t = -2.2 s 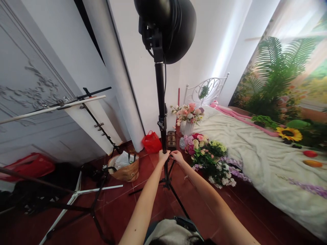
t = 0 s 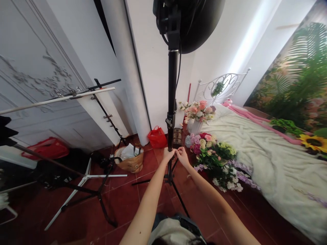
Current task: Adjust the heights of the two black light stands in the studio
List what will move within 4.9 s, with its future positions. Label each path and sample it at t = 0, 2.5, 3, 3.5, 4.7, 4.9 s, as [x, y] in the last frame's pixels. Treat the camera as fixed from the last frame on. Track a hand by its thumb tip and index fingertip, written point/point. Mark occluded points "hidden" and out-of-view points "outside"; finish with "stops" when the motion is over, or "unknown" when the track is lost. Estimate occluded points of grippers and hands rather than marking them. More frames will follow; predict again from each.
black light stand with dome reflector lamp: [171, 114] outside stops
right hand: [177, 151]/[178, 151] outside unknown

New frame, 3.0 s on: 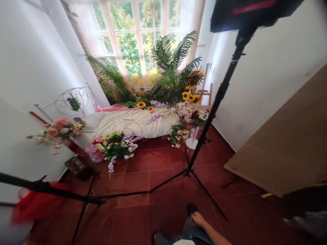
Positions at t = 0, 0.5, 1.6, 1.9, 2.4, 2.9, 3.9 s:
black light stand with red-striped LED light: [214, 110] [214, 110] [216, 105] [209, 111] [207, 122] stops

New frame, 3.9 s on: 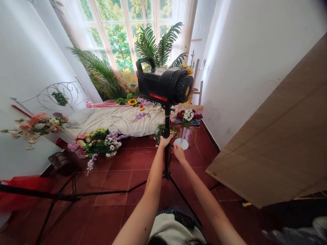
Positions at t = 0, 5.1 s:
black light stand with dome reflector lamp: [23, 191] outside
left hand: [173, 135]/[171, 136] outside

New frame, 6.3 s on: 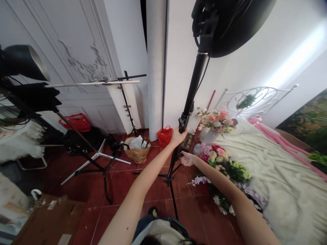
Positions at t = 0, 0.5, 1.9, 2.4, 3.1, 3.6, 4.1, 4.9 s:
black light stand with dome reflector lamp: [183, 121] [183, 123] [182, 136] [181, 138] [182, 139] [182, 139] [182, 137] [180, 136]
left hand: [189, 128]/[186, 132] [190, 129]/[185, 133] [183, 146]/[181, 148] [182, 150]/[179, 150] stops
right hand: [181, 153]/[185, 157] [180, 153]/[183, 158] [182, 162]/[181, 158] [182, 158]/[181, 155] [183, 157]/[181, 155] [183, 155]/[182, 158] [182, 153]/[180, 155] [182, 152]/[179, 154]

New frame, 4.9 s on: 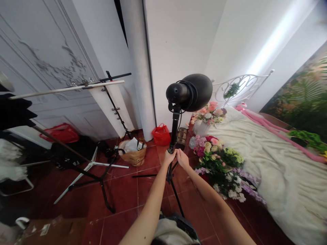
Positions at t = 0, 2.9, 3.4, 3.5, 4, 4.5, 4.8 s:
left hand: [176, 150]/[175, 150] outside unknown

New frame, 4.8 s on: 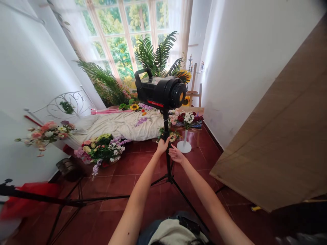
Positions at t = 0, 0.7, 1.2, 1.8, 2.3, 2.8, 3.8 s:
black light stand with red-striped LED light: [167, 134] [166, 133] [167, 134] [167, 134] [167, 133] [167, 131] [164, 105]
left hand: [170, 137]/[169, 136] [170, 137]/[169, 136] [170, 137]/[169, 136] [170, 138]/[168, 136] [169, 139]/[167, 136] [169, 146]/[162, 138] [171, 132]/[170, 137]
right hand: [172, 145]/[175, 151] [169, 149]/[175, 150] [170, 146]/[172, 152] [172, 146]/[170, 154] [167, 146]/[168, 141] [161, 138]/[163, 138] [155, 101]/[158, 103]

